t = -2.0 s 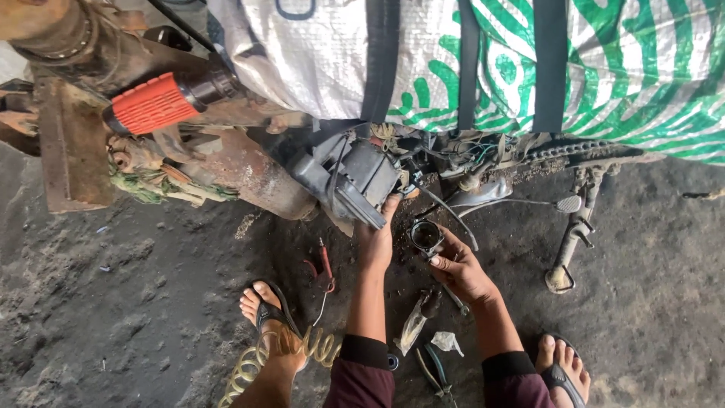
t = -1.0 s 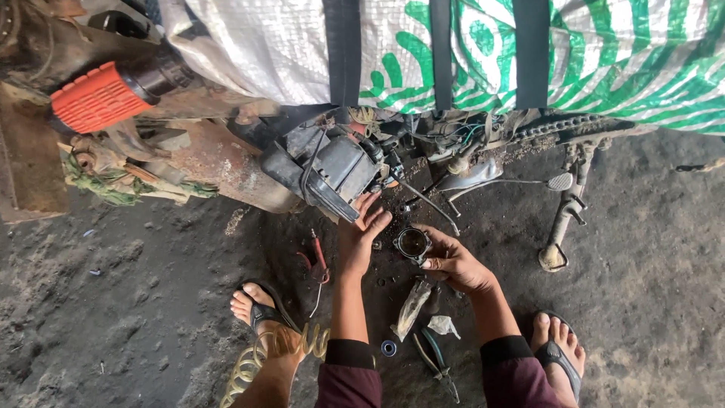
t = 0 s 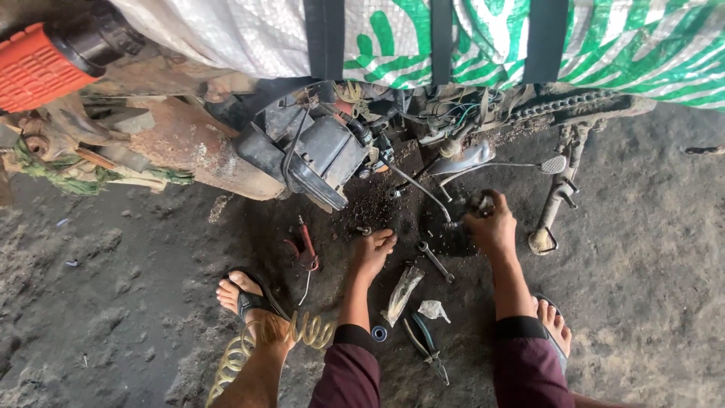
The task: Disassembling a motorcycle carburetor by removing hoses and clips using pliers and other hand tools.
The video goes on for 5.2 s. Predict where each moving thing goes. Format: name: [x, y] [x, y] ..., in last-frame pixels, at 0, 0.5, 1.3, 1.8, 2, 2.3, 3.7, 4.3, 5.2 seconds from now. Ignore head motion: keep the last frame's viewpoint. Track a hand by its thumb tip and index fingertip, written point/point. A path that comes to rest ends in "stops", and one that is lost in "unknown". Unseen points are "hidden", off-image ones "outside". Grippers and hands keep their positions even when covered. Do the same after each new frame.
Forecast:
metal carburetor float bowl: [481, 205] [480, 218] [419, 242] [403, 240] [400, 237] [396, 235] [372, 286] outside [373, 404]
long black-handled screwdriver: [482, 287] [485, 287] [432, 303] [432, 303] [433, 304] [435, 304] hidden [520, 369] [520, 369]
left hand: [396, 236]/[389, 232] [399, 235]/[392, 230] [402, 243]/[404, 227] [399, 258]/[397, 222] [393, 247]/[393, 220] [387, 243]/[387, 217] [373, 318]/[375, 261] outside/[348, 393] outside/[386, 379]
right hand: [465, 218]/[484, 194] [464, 228]/[480, 211] [440, 249]/[420, 235] [422, 250]/[408, 237] [422, 251]/[403, 232] [416, 249]/[402, 232] [431, 247]/[434, 243] outside outside

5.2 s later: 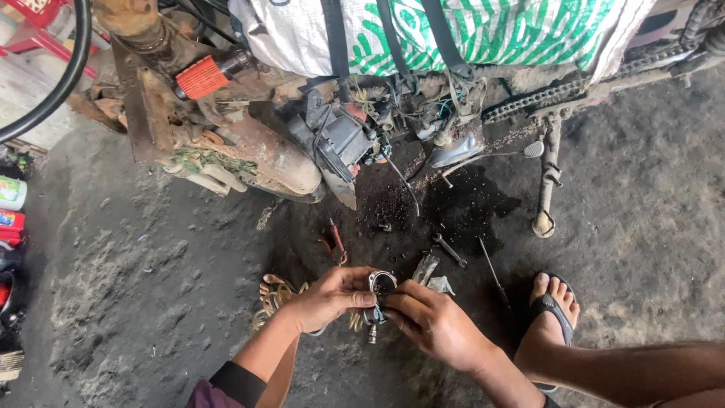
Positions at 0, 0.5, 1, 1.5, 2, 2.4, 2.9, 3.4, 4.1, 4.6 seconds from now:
metal carburetor float bowl: [381, 292] [381, 291] [380, 290] [379, 290] [384, 295] [380, 296] [358, 259] [303, 246] [321, 254] [368, 284]
black rubber gasket ring: [383, 283] [385, 283] [384, 283] [384, 283] [392, 291] [438, 258] [456, 270] [468, 279] stops
left hand: [376, 301]/[391, 281] [374, 297]/[386, 281] [374, 291]/[388, 283] [372, 289]/[383, 283] [375, 302]/[390, 287] [369, 306]/[388, 277] [356, 269]/[357, 239] [302, 239]/[304, 225] [316, 246]/[321, 233] [358, 252]/[355, 246]
right hand: [388, 315]/[381, 302] [393, 312]/[384, 301] [387, 308]/[385, 296] [388, 302]/[386, 293] [406, 282]/[408, 283] [445, 252]/[440, 255] [463, 263]/[472, 262] [357, 282]/[357, 283] [339, 295]/[346, 286] [357, 337]/[364, 309]

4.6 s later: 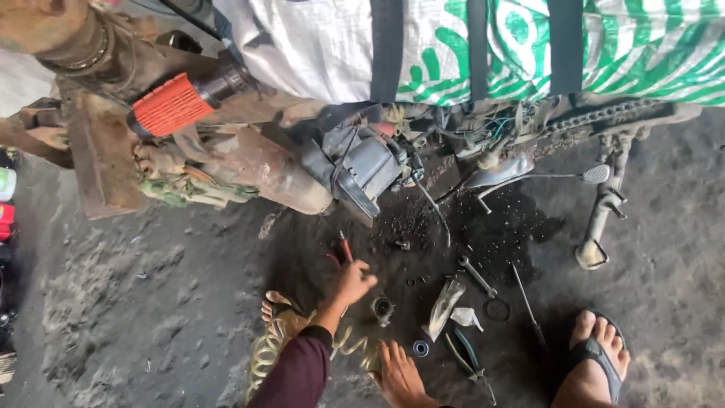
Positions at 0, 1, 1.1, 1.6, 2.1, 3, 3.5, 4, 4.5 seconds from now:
green-handled pliers: [469, 363] [479, 398] [472, 397] [456, 293] [456, 234] [498, 208] [507, 205] [503, 212] [485, 205]
carburetor body with drain hose: [411, 171] [411, 171] [411, 171] [411, 171] [408, 169] [411, 157] [414, 160] stops
left hand: [374, 278]/[369, 268] [406, 284]/[403, 264] [413, 279]/[387, 245] [413, 193]/[397, 184] [413, 186]/[412, 186] [416, 176]/[399, 174] [417, 177]/[404, 179] [417, 179]/[410, 184] [434, 177]/[407, 176]
right hand: [370, 374]/[379, 342] [475, 366]/[464, 355] [475, 378]/[487, 383] [443, 306]/[441, 311] [434, 247]/[432, 258] [473, 220]/[457, 232] [476, 215]/[467, 235] [478, 200]/[473, 219] [460, 212]/[451, 223]

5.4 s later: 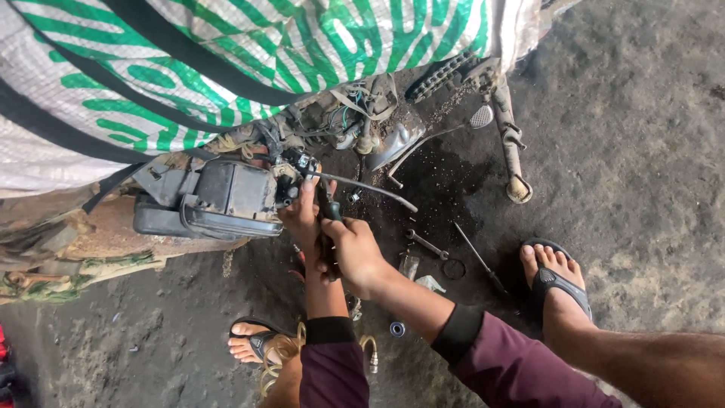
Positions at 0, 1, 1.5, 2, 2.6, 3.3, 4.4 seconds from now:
green-handled pliers: [328, 213] [358, 203] [362, 198] stops
left hand: [313, 183]/[314, 183] [309, 185]/[289, 190] [310, 182]/[287, 192] [307, 184]/[288, 189] [307, 183]/[293, 179] stops
right hand: [323, 223]/[317, 245] [357, 219]/[363, 221] [354, 214]/[361, 223] [357, 210]/[368, 214] [358, 216]/[366, 218] [350, 214]/[364, 210] [360, 210]/[361, 197]

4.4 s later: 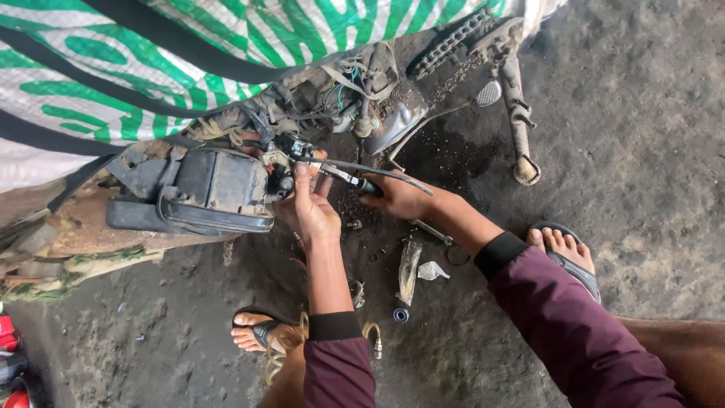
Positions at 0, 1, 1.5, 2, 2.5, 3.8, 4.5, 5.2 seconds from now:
green-handled pliers: [361, 184] [356, 176] [396, 237] [441, 306] stops
right hand: [362, 196]/[362, 182] [378, 181]/[377, 159] [443, 296]/[449, 289] [321, 169]/[325, 177] [314, 167]/[316, 178] [321, 174]/[325, 177] [312, 174]/[318, 178] [313, 172]/[320, 169]

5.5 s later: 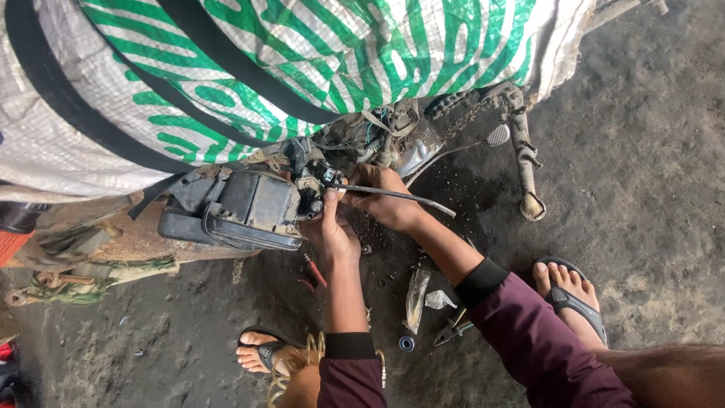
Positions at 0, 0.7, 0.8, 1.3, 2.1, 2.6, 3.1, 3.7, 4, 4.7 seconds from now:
small brass carburetor jet: hidden hidden hidden hidden [346, 191] [353, 194] [357, 203] [357, 206] [373, 227] [404, 267]
left hand: [333, 200]/[317, 197] [334, 200]/[318, 197] [335, 199]/[318, 195] [333, 199]/[317, 197] [333, 197]/[315, 197] [338, 189]/[326, 187] [334, 187]/[336, 188] [334, 187]/[337, 188] [335, 187]/[330, 187] [336, 189]/[321, 187]
right hand: [342, 196]/[347, 191] [343, 199]/[348, 188] [343, 190]/[347, 188] [342, 199]/[349, 186] [350, 196]/[356, 196] [351, 203]/[360, 197] [354, 213]/[362, 204] [357, 209]/[357, 213] [378, 237]/[393, 240] [464, 323]/[470, 326]

